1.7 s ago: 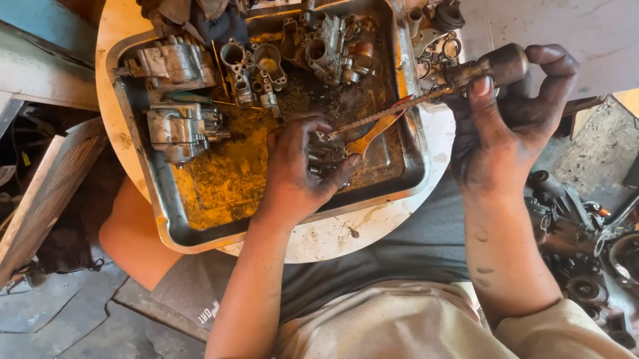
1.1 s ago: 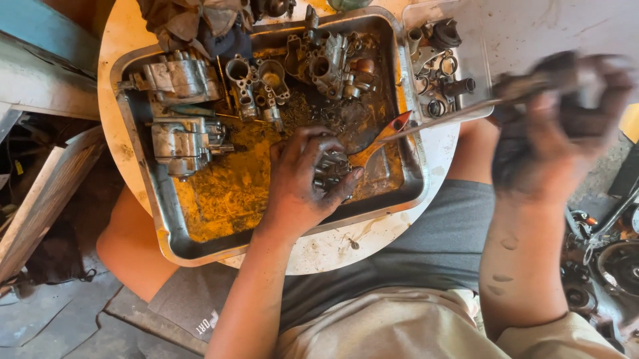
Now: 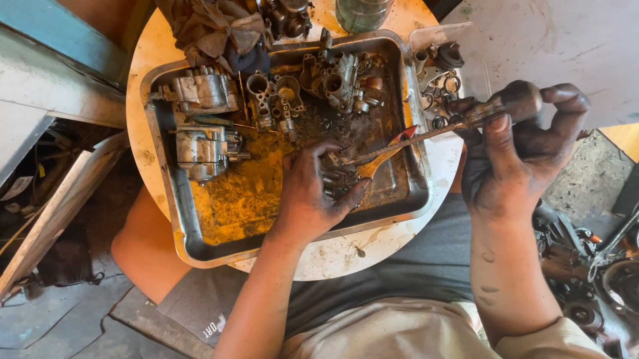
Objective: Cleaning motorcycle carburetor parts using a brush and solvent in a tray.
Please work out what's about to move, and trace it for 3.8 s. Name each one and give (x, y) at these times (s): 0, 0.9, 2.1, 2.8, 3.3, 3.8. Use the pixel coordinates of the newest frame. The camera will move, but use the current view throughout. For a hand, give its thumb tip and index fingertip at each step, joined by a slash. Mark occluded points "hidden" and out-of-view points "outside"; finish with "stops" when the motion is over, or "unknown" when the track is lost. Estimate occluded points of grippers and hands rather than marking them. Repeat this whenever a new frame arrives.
long screwdriver with dark handle: (459, 125) (450, 123) stops
right hand: (497, 119)/(546, 101) (485, 123)/(536, 99) (483, 120)/(531, 92) (495, 120)/(538, 93) (501, 121)/(538, 95) (505, 124)/(539, 90)

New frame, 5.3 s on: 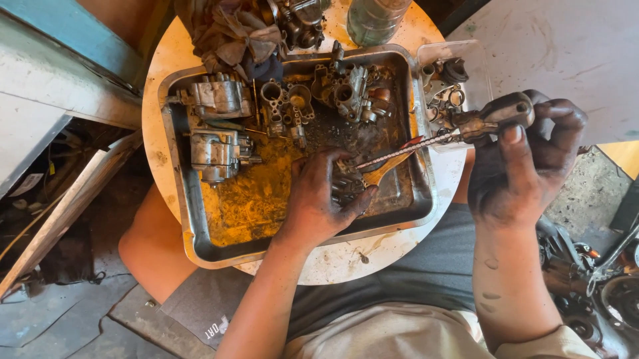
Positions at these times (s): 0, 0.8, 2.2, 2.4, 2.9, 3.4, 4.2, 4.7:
right hand: (510, 136)/(546, 114) (515, 142)/(548, 115) (513, 141)/(553, 118) (514, 147)/(551, 116) (512, 143)/(549, 114) (516, 145)/(543, 115) (520, 151)/(558, 126) (518, 147)/(563, 123)

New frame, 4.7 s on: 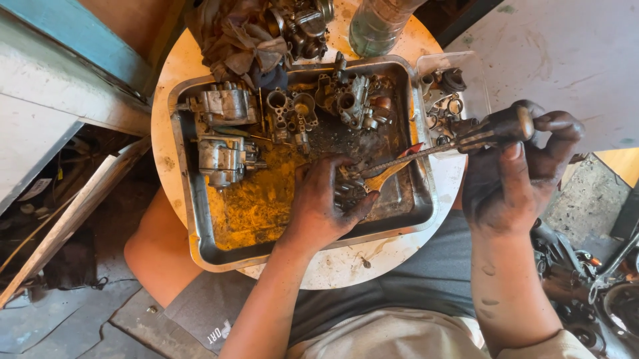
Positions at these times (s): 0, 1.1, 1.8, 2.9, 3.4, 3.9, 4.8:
right hand: (513, 151)/(554, 128) (518, 150)/(543, 124) (506, 156)/(538, 126) (520, 152)/(552, 130) (517, 152)/(546, 128) (521, 159)/(550, 132) (527, 160)/(544, 128)

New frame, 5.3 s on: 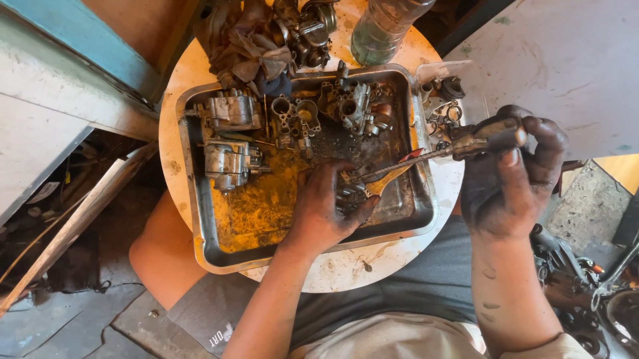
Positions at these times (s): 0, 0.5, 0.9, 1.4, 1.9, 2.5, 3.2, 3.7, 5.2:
long screwdriver with dark handle: (452, 150) (452, 150) (450, 146) (450, 148) (454, 139) (427, 151) (419, 152) stops
grey metal carburetor body: (350, 193) (349, 193) (351, 192) (351, 195) (353, 192) (354, 184) (352, 188) (350, 182) (349, 229)
left hand: (375, 201)/(351, 166) (375, 201)/(353, 167) (376, 202)/(352, 167) (376, 202)/(352, 167) (381, 206)/(352, 172) (379, 202)/(345, 167) (372, 196)/(343, 162) (364, 199)/(345, 168) (345, 247)/(347, 207)
right hand: (509, 154)/(534, 126) (509, 160)/(534, 132) (505, 162)/(536, 133) (496, 151)/(540, 127) (519, 114)/(535, 91) (448, 144)/(467, 123) (353, 189)/(369, 177) (362, 184)/(370, 185) (389, 187)/(386, 184)

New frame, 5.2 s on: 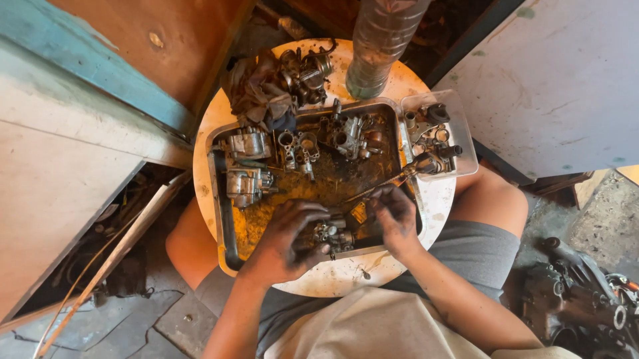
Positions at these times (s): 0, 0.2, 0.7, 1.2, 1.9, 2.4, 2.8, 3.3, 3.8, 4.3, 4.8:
grey metal carburetor body: (332, 235) (334, 234) (335, 233) (334, 231) (331, 226) (332, 227) (331, 225) (335, 225) (337, 216) (329, 222) (327, 221)
left hand: (329, 249)/(330, 218) (319, 248)/(328, 220) (323, 241)/(325, 225) (323, 242)/(324, 230) (319, 246)/(318, 239) (314, 242)/(321, 207) (324, 233)/(328, 210) (321, 231)/(330, 204) (326, 217)/(336, 193) (318, 219)/(331, 194) (317, 219)/(328, 193)
right hand: (373, 202)/(371, 199) (379, 197)/(377, 194) (378, 198)/(376, 196) (377, 199)/(374, 197) (376, 197)/(373, 196) (373, 200)/(371, 197) (371, 200)/(368, 195) (377, 196)/(375, 193) (374, 208)/(372, 204) (334, 224)/(337, 219) (327, 222)/(330, 217)

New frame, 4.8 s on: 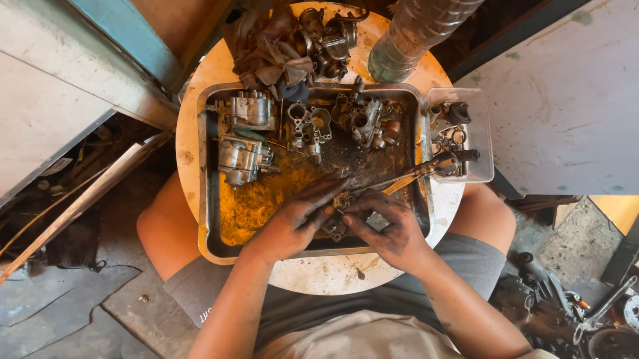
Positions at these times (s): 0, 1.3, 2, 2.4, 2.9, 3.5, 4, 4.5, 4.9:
left hand: (333, 210)/(351, 183) (329, 207)/(339, 188) (320, 216)/(312, 210) (324, 214)/(314, 207) (326, 212)/(316, 207) (327, 216)/(319, 206) (329, 220)/(314, 203) (329, 210)/(312, 204) (330, 216)/(317, 201)
right hand: (345, 215)/(349, 211) (379, 214)/(389, 206) (437, 184)/(444, 156) (454, 189)/(457, 169) (421, 206)/(418, 199) (396, 204)/(390, 188) (392, 205)/(389, 187) (393, 202)/(390, 184) (395, 199)/(391, 183)

